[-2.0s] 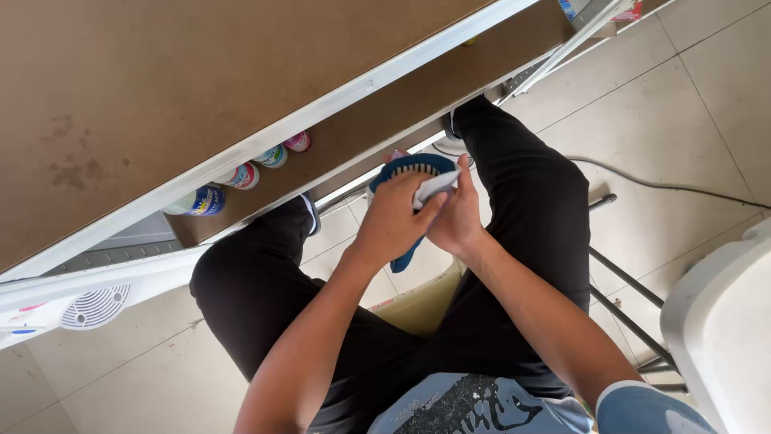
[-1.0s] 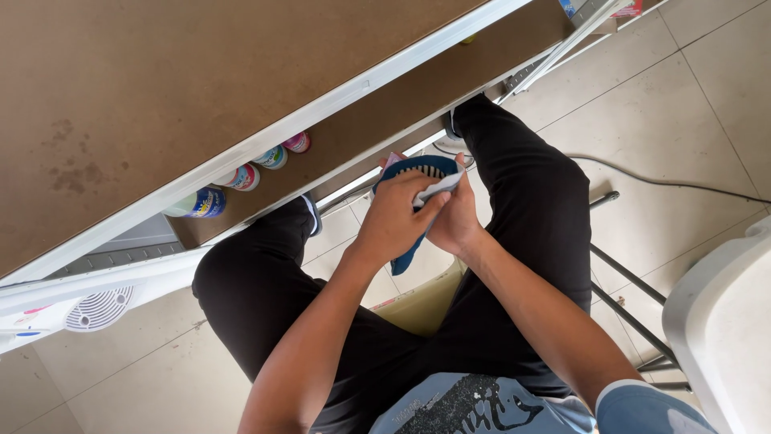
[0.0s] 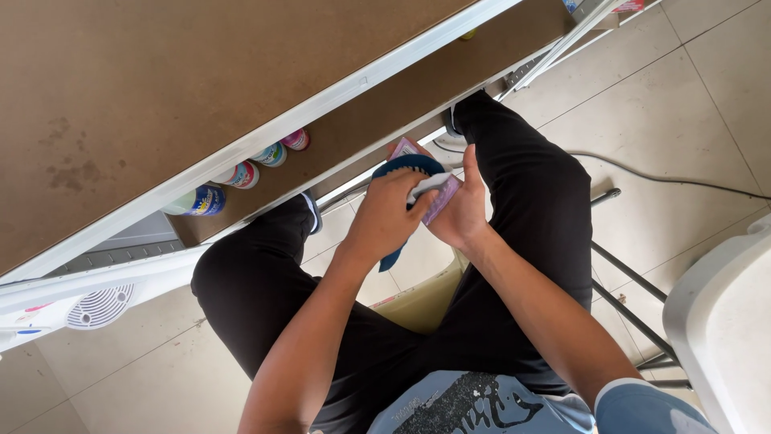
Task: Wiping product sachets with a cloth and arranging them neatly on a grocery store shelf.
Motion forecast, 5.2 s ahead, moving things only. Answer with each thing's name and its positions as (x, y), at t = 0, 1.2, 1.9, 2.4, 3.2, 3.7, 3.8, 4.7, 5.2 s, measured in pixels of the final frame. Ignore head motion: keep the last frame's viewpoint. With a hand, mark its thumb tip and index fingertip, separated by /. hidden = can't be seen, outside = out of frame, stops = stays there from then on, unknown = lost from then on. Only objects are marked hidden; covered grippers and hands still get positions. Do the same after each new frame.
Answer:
blue and grey cloth: (412, 178) (417, 185) (384, 169) (383, 167) (387, 162) (411, 170) (422, 178) (425, 179) (395, 164)
bunch of purple sachets: (431, 181) (414, 167) (417, 189) (421, 188) (430, 173) (438, 172) (435, 160) (416, 154) (428, 191)
left hand: (435, 193)/(429, 180) (435, 185)/(431, 173) (394, 147)/(384, 139) (392, 144)/(383, 138) (399, 158)/(387, 152) (430, 189)/(423, 177) (440, 201)/(436, 187) (448, 199)/(443, 185) (407, 153)/(399, 146)
right hand: (476, 147)/(406, 149) (468, 154)/(408, 171) (438, 192)/(399, 150) (447, 188)/(399, 149) (472, 174)/(423, 125) (477, 179)/(426, 119) (479, 175)/(430, 117) (472, 151)/(412, 137) (449, 179)/(412, 153)

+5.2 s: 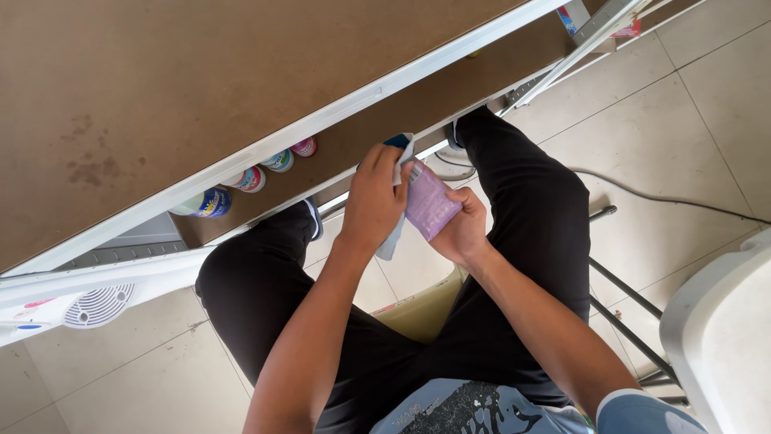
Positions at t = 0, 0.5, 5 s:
blue and grey cloth: (398, 175) (387, 205) hidden
bunch of purple sachets: (429, 201) (435, 202) outside
right hand: (450, 190)/(413, 165) (472, 195)/(422, 165) outside

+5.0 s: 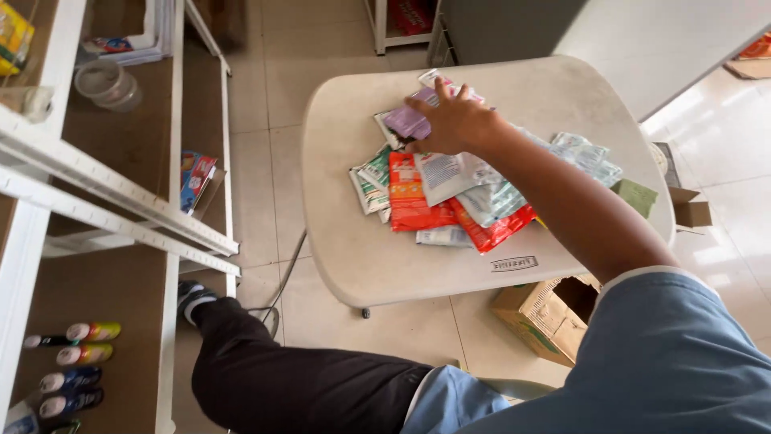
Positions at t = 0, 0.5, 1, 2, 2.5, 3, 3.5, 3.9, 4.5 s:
bunch of purple sachets: (416, 117) (405, 115) (348, 242) (377, 262) stops
purple sachet: hidden hidden (450, 130) (443, 122) (441, 123) (274, 308) outside outside outside
right hand: (406, 154)/(406, 101) (419, 118)/(405, 102) (383, 244)/(342, 228) (440, 115)/(458, 89) (462, 121)/(458, 89) (304, 258)/(264, 240) outside outside outside

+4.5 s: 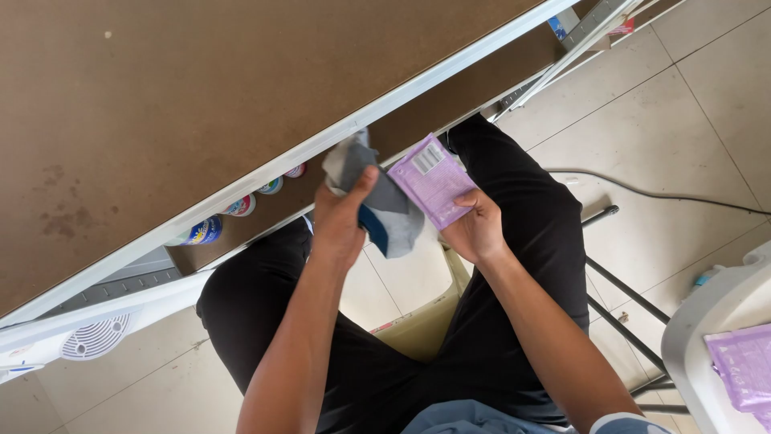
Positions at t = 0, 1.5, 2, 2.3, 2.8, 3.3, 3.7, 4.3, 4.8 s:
blue and grey cloth: (376, 199) (406, 167) (405, 163) (416, 169) (424, 176) (430, 190) (427, 185) (432, 195) (426, 206)
purple sachet: (434, 182) (434, 203) (436, 201) (438, 204) (446, 207) (406, 164) (437, 203) (411, 171) (431, 179)
left hand: (368, 172)/(366, 158) (419, 189)/(414, 185) (423, 190)/(420, 184) (429, 196)/(427, 189) (441, 206)/(438, 198) (444, 215)/(444, 208) (439, 210)/(439, 202) (447, 215)/(444, 201) (440, 224)/(434, 208)
right hand: (461, 201)/(426, 167) (449, 212)/(416, 172) (474, 175)/(414, 171) (482, 173)/(413, 176) (487, 171)/(412, 172) (484, 169)/(409, 169) (490, 168)/(411, 170) (488, 167)/(415, 163) (501, 163)/(422, 151)

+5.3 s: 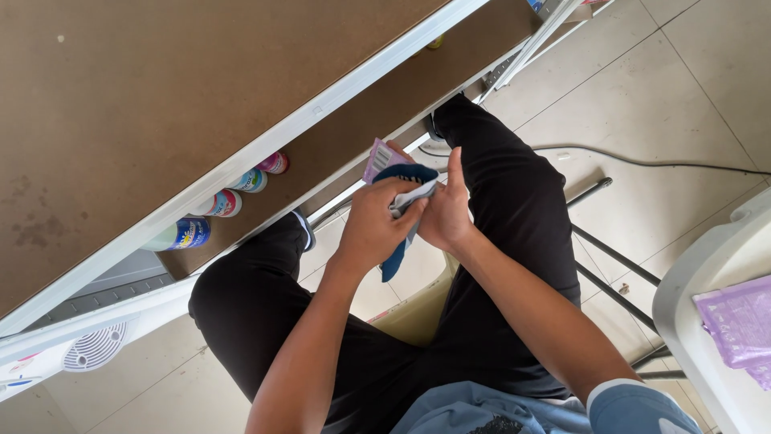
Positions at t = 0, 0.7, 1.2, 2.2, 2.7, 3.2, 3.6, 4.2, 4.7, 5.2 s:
blue and grey cloth: (407, 192) (403, 177) (411, 194) (394, 175) (354, 153) (362, 158) (358, 159) (359, 164) (359, 154) (376, 165)
purple sachet: (388, 165) (366, 162) (401, 163) (410, 161) (403, 173) (404, 189) (401, 194) (402, 195) (402, 195) (414, 193)
left hand: (423, 201)/(418, 190) (420, 195)/(417, 183) (424, 212)/(422, 201) (411, 199)/(406, 187) (372, 162)/(363, 157) (381, 170)/(373, 161) (378, 169)/(370, 163) (372, 169)/(365, 162) (374, 162)/(366, 155) (391, 178)/(383, 166)
right hand: (461, 149)/(391, 151) (446, 154)/(379, 167) (464, 143)/(389, 154) (435, 161)/(390, 148) (434, 165)/(391, 148) (426, 179)/(386, 162) (423, 186)/(381, 170) (426, 189)/(385, 168) (423, 190)/(384, 170) (436, 181)/(397, 163)

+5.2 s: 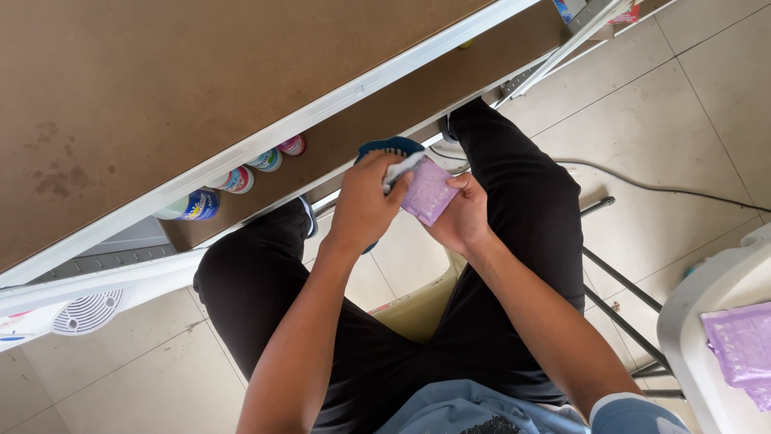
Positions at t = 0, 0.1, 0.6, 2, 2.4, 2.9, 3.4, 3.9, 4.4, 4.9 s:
blue and grey cloth: (394, 159) (389, 159) (386, 159) (381, 150) (398, 161) (415, 173) (420, 176) (416, 176) (417, 171) (402, 164)
purple sachet: (428, 190) (425, 189) (426, 185) (416, 192) (424, 195) (414, 180) (394, 161) (392, 160) (414, 175) (431, 191)
left hand: (408, 173)/(401, 160) (401, 168)/(394, 158) (403, 170)/(396, 158) (394, 160)/(387, 150) (412, 172)/(406, 161) (437, 186)/(430, 173) (443, 191)/(438, 177) (436, 190)/(431, 176) (437, 186)/(431, 171) (425, 178)/(419, 166)
right hand: (452, 180)/(412, 159) (453, 179)/(411, 154) (454, 177)/(411, 156) (442, 186)/(398, 166) (445, 180)/(408, 170) (453, 165)/(407, 171) (469, 156)/(412, 174) (466, 156)/(405, 174) (468, 156)/(405, 174) (477, 154)/(408, 162)

